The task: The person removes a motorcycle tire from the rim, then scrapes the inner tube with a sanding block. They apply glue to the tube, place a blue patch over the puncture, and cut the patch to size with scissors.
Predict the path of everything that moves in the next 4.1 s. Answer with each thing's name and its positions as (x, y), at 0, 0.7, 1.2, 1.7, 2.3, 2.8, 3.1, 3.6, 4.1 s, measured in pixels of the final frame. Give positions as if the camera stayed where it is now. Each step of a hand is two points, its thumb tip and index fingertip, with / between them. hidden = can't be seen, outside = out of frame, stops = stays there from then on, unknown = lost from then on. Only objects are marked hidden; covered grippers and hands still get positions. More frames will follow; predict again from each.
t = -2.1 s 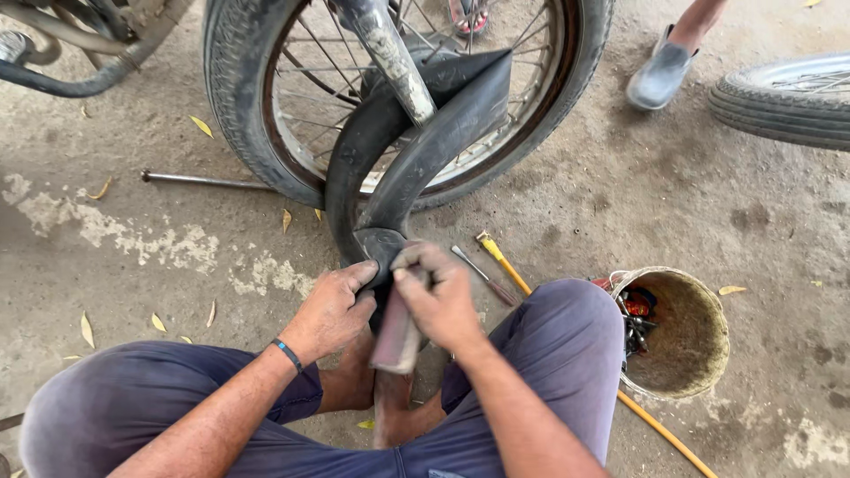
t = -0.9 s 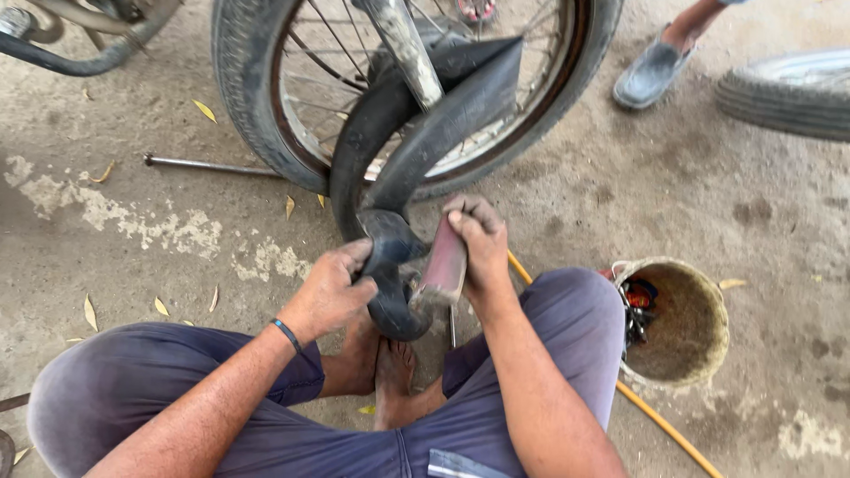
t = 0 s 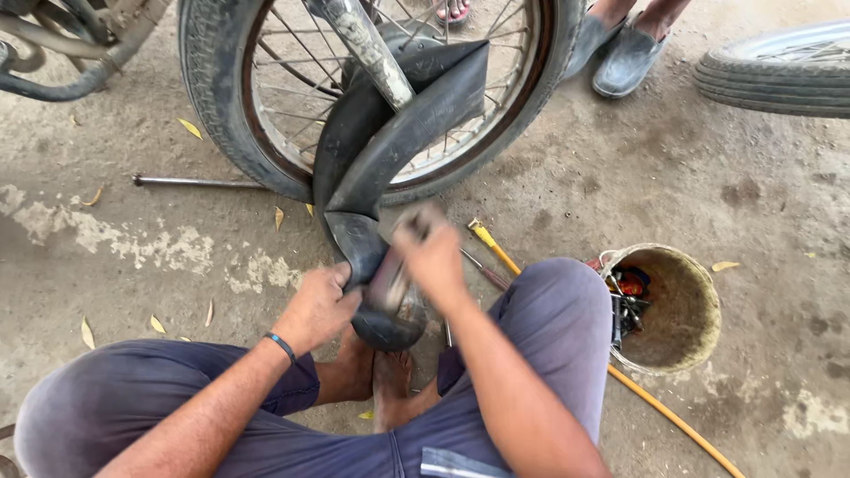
reddish sanding block: (393, 275) (391, 305) (417, 246) (407, 301) (425, 244) (399, 306) (423, 228) (697, 335) hidden
left hand: (363, 288)/(364, 277) (370, 286)/(360, 280) (363, 291)/(357, 278) (362, 297)/(360, 282) (362, 293)/(354, 286) (351, 300)/(348, 292) (329, 304)/(325, 290) (337, 305)/(321, 298) (342, 303)/(307, 307)
right hand: (406, 233)/(406, 227) (404, 241)/(406, 228) (421, 222)/(423, 214) (412, 236)/(409, 228) (428, 215)/(429, 208) (400, 251)/(397, 231) (440, 195)/(446, 186) (688, 326)/(743, 315) (611, 355)/(612, 353)

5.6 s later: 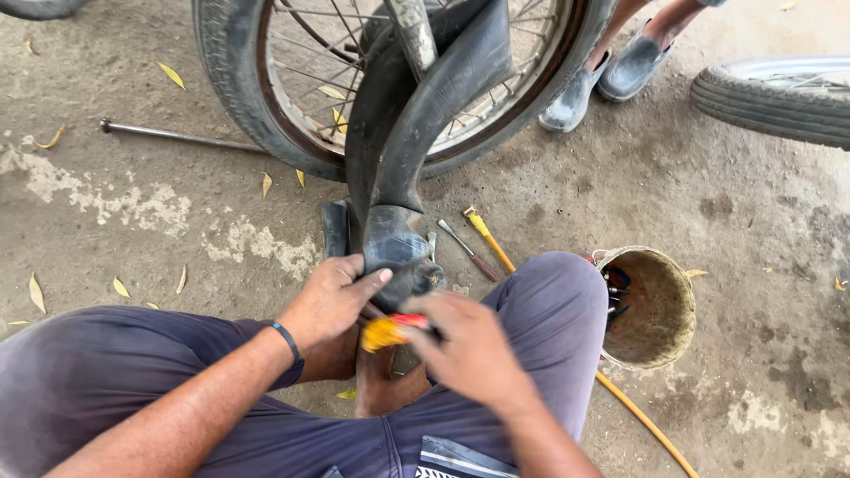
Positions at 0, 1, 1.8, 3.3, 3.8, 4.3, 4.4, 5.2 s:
black rubber inner tube: (394, 186) (382, 189) (380, 187) (396, 193) (377, 186) (368, 181) (376, 185) (387, 187)
yellow and red glue tube: (393, 331) (385, 306) (395, 311) (432, 234) (498, 191) (450, 216) stops
left hand: (384, 273)/(385, 280) (378, 270)/(380, 268) (380, 273)/(369, 276) (397, 296)/(408, 279) (363, 279)/(373, 258) (354, 281)/(375, 244) (359, 286)/(378, 246) (364, 290)/(385, 246)
right hand: (413, 329)/(415, 309) (404, 308)/(416, 299) (411, 310)/(414, 299) (420, 244)/(428, 234) (493, 203)/(496, 207) (396, 252)/(423, 204) (380, 260)/(410, 203) (378, 252)/(417, 187)

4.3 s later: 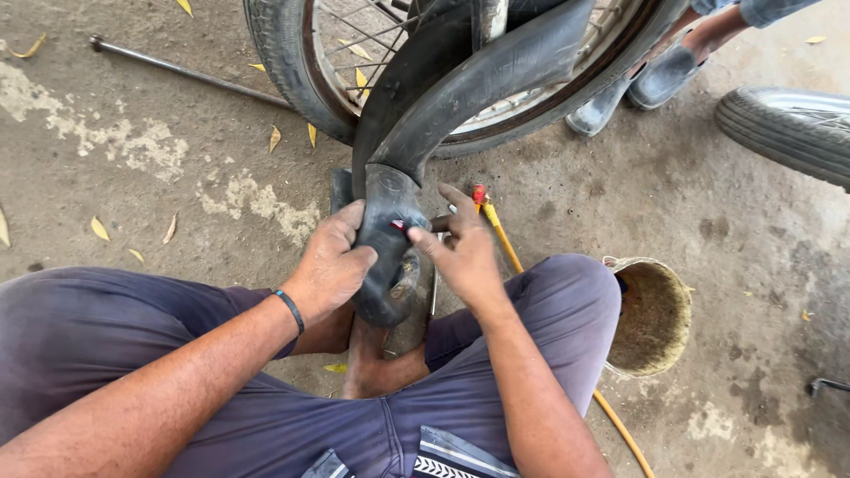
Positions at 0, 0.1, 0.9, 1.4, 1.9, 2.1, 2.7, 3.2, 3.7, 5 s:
black rubber inner tube: (401, 153) (408, 158) (419, 161) stops
right hand: (418, 230)/(449, 185) (400, 237)/(436, 182) (400, 228)/(449, 166) (399, 227)/(454, 168) (401, 226)/(453, 176) (398, 224)/(452, 173) (399, 225)/(463, 173) (395, 231)/(460, 184) (396, 229)/(456, 175) (406, 222)/(445, 178)

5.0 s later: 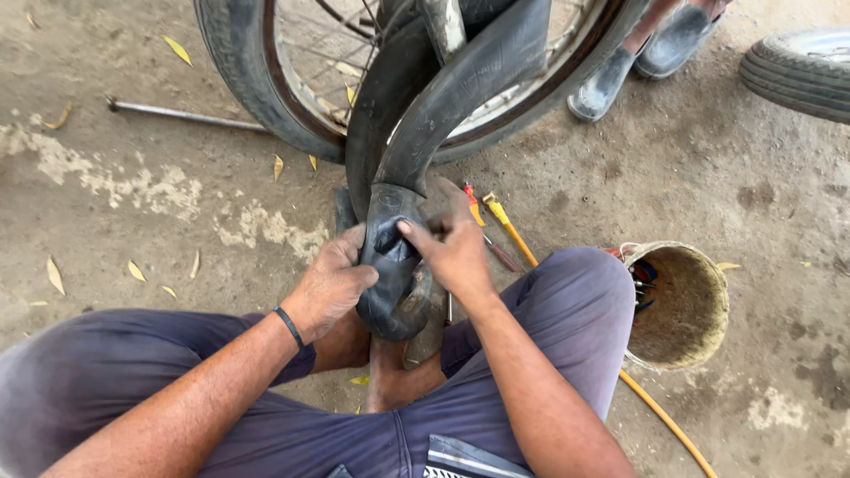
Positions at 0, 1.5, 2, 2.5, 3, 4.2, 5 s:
black rubber inner tube: (402, 170) (402, 169) (395, 167) (400, 163) (402, 159) (392, 143) (383, 155)
yellow and red glue tube: (473, 204) (473, 204) (473, 204) (462, 220) (448, 239) (414, 252) (429, 264)
left hand: (371, 277)/(396, 229) (372, 275)/(394, 221) (378, 278)/(368, 231) (374, 282)/(358, 242) (377, 271)/(384, 265) (410, 270)/(395, 264) (331, 264)/(340, 260)
right hand: (400, 234)/(437, 183) (407, 236)/(409, 213) (491, 136)/(486, 123) (460, 193)/(464, 191) (456, 238)/(456, 221) (451, 241)/(443, 230) (445, 249)/(456, 246)

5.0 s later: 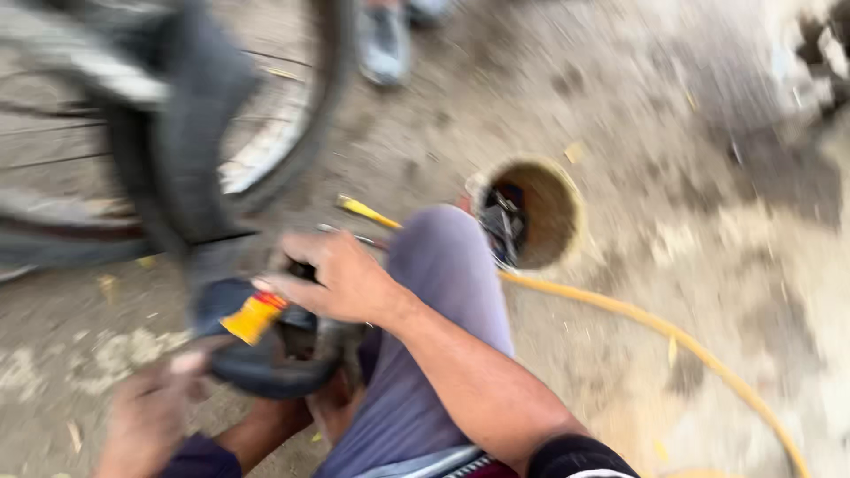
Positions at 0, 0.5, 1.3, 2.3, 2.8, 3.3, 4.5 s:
yellow and red glue tube: (256, 315) (511, 198) hidden hidden hidden hidden hidden
blue patch strip: hidden hidden (496, 228) (149, 300) (175, 307) (174, 305) (115, 289)
left hand: (199, 356)/(212, 345) (230, 399)/(230, 381) (331, 341)/(331, 315) (151, 306)/(146, 299) (170, 310)/(158, 300) (157, 301)/(160, 299) (116, 310)/(128, 298)
right hand: (272, 289)/(287, 278) (533, 191)/(536, 196) (525, 213)/(534, 203) (454, 226)/(455, 221) (461, 225)/(466, 224) (464, 227)/(469, 231) (385, 237)/(383, 185)

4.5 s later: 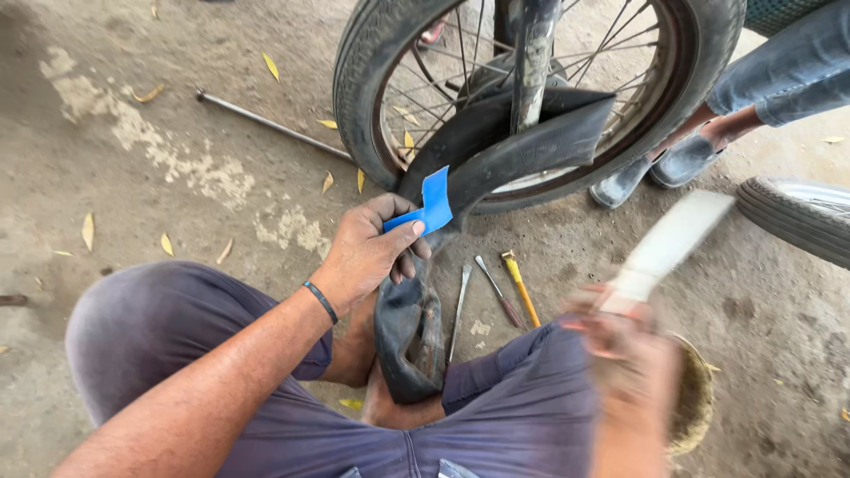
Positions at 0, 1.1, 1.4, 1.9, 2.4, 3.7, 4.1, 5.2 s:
blue patch strip: (425, 212) (437, 247) (437, 251) (435, 270) (431, 282) (577, 331) (404, 230) (421, 253)
orange-handled scissors: (635, 281) (441, 288) (441, 288) (445, 295) (449, 296) (499, 240) (517, 262) (440, 279)
left hand: (418, 224)/(421, 221) (432, 254)/(436, 258) (435, 261)/(436, 265) (439, 271)/(427, 272) (442, 267)/(429, 278) (581, 344)/(580, 330) (411, 230)/(405, 227) (431, 264)/(432, 263)
right hand: (601, 318)/(614, 283) (412, 321)/(436, 288) (415, 323)/(437, 289) (420, 332)/(434, 302) (434, 334)/(440, 310) (490, 262)/(472, 253) (507, 260)/(494, 264) (411, 311)/(444, 270)

